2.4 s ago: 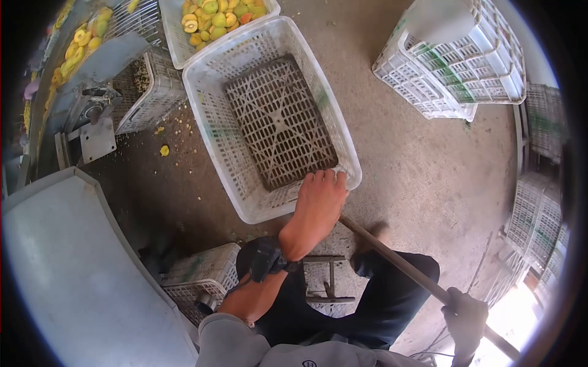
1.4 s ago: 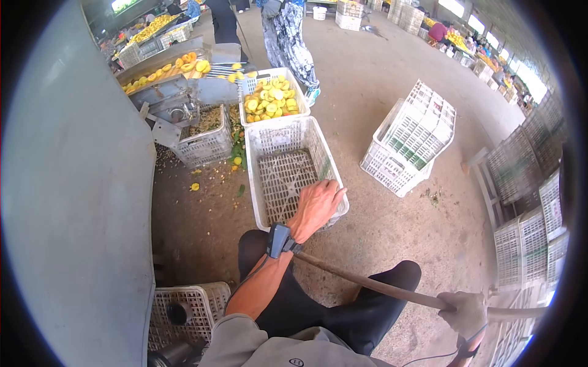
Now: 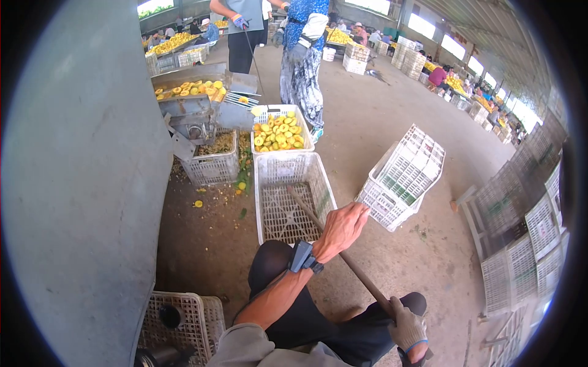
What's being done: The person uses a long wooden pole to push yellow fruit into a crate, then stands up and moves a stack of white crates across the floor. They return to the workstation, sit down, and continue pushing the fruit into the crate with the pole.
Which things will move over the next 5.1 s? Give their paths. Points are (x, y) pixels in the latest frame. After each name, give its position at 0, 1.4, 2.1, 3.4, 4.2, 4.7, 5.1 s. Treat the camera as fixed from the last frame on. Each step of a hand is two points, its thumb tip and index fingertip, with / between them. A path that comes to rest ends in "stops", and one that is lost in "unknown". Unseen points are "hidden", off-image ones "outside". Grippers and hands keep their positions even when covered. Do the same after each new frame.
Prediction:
long wooden pole: (347, 260) (351, 272) stops
left hand: (367, 212)/(364, 212) (346, 229)/(338, 226) (344, 239)/(336, 236) (337, 235)/(328, 232) stops
right hand: (392, 324)/(396, 300) (390, 348)/(397, 333) stops

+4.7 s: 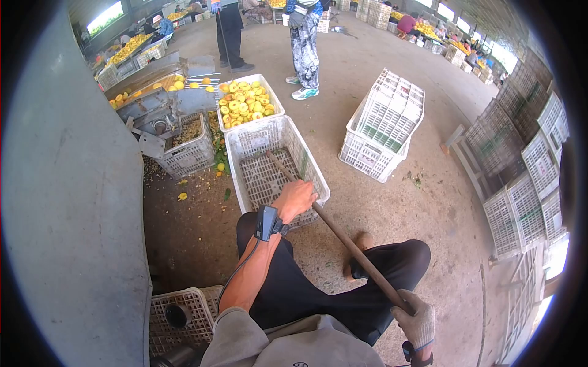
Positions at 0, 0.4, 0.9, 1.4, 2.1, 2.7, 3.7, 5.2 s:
long wooden pole: (337, 232) (338, 231) (347, 238) (343, 233) (342, 234) (341, 231) (330, 220) (293, 146)
white plastic crate: (273, 168) (273, 168) (273, 168) (273, 168) (273, 168) (273, 168) (273, 168) (248, 127)
left hand: (316, 197)/(306, 194) (317, 195)/(307, 193) (394, 238)/(419, 205) outside/(514, 325) unknown
right hand: (397, 312)/(404, 293) (397, 312)/(404, 294) (397, 312)/(405, 293) (395, 310)/(403, 291) (398, 310)/(405, 292) (398, 311)/(404, 294) (400, 297)/(401, 289) (321, 174)/(325, 164)

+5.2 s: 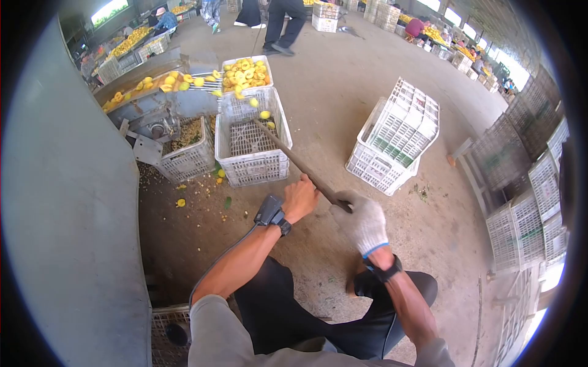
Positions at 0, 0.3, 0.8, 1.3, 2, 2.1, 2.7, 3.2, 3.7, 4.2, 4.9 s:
long wooden pole: (308, 172) (293, 136) (337, 157) (438, 235) (536, 272) (541, 259) (504, 193) (490, 189) (495, 190) (511, 214) (525, 235)
white plastic crate: (253, 136) (245, 116) (247, 119) (252, 113) stops
white plastic crate with red lettering: (405, 122) (405, 122) (405, 122) (405, 122) (405, 122) (405, 122) (405, 122) (406, 123) (404, 130) (417, 119) (366, 119)
left hand: (318, 191)/(305, 183) (308, 194)/(302, 188) (332, 197)/(329, 184) (388, 213)/(395, 190) (466, 255)/(474, 238) (457, 237)/(464, 219) (391, 138)/(386, 124) (402, 104)/(385, 97) (403, 111)/(391, 117) (414, 90)/(413, 98) (353, 101)/(346, 107)
right hand: (338, 207)/(343, 194) (320, 164)/(322, 153) (390, 204)/(387, 187) (496, 297)/(506, 276) unknown

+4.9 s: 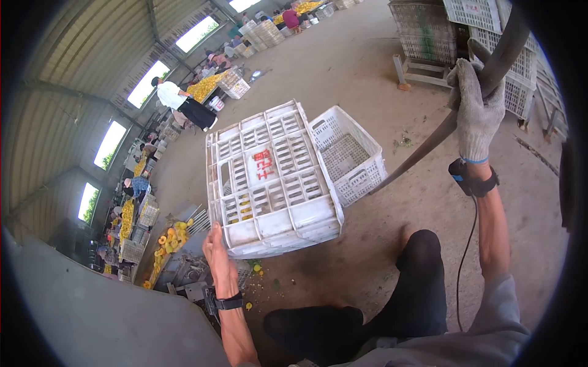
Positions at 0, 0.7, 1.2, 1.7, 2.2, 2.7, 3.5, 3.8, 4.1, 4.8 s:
long wooden pole: (436, 138) (414, 164) (423, 161) (426, 183) (343, 275) (332, 280) (345, 287) (331, 303) (327, 298) (328, 293)
white plastic crate with red lettering: (271, 181) (320, 248) (298, 251) (289, 252) stops
left hand: (216, 222)/(226, 219) (346, 292)/(341, 290) (316, 294)/(311, 292) (323, 280)/(313, 271) (294, 243)/(319, 235) (318, 254)/(321, 256) (323, 254)/(314, 255) (300, 245)/(299, 241) (283, 259)/(282, 258) (283, 279)/(285, 282)
right hand: (460, 64)/(470, 47) (465, 83)/(467, 71) (481, 91)/(478, 83) (505, 119)/(488, 84) (516, 284)/(476, 273) (364, 336)/(358, 314) (403, 339)/(398, 324) stops

